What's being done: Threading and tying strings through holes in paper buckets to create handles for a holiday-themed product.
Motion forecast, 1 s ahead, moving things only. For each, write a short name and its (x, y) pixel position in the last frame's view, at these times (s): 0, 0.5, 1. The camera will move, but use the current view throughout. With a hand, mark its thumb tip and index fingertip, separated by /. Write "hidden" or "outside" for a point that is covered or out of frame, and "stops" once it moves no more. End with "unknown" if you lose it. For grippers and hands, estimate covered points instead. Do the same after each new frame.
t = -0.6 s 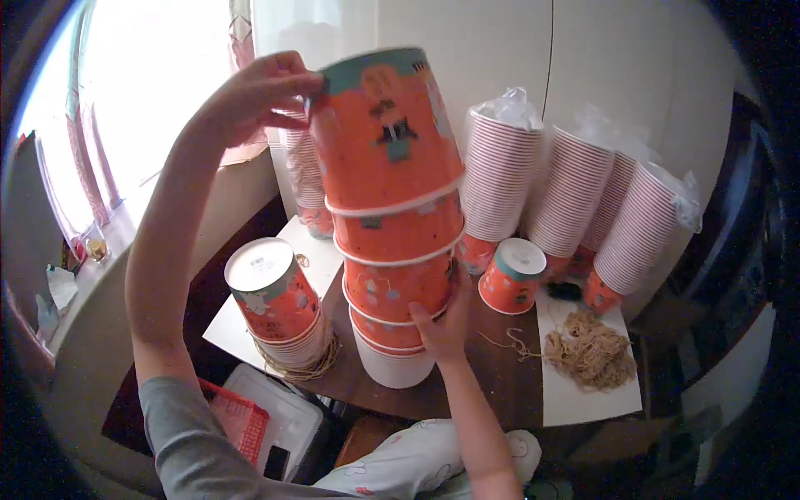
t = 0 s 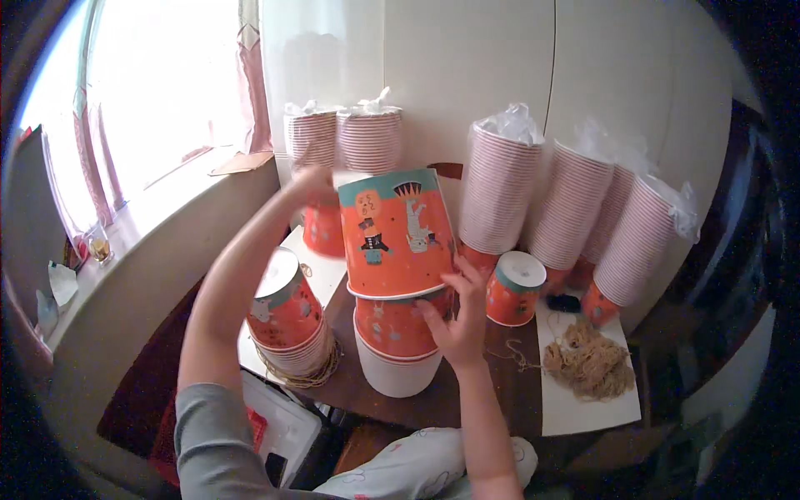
orange printed paper bucket: (325, 227) (329, 285) (327, 278)
left hand: (311, 197)/(299, 192) (373, 210)/(360, 204) (348, 208)/(358, 175)
right hand: (398, 300)/(424, 270) (424, 294)/(436, 287) (423, 294)/(439, 283)

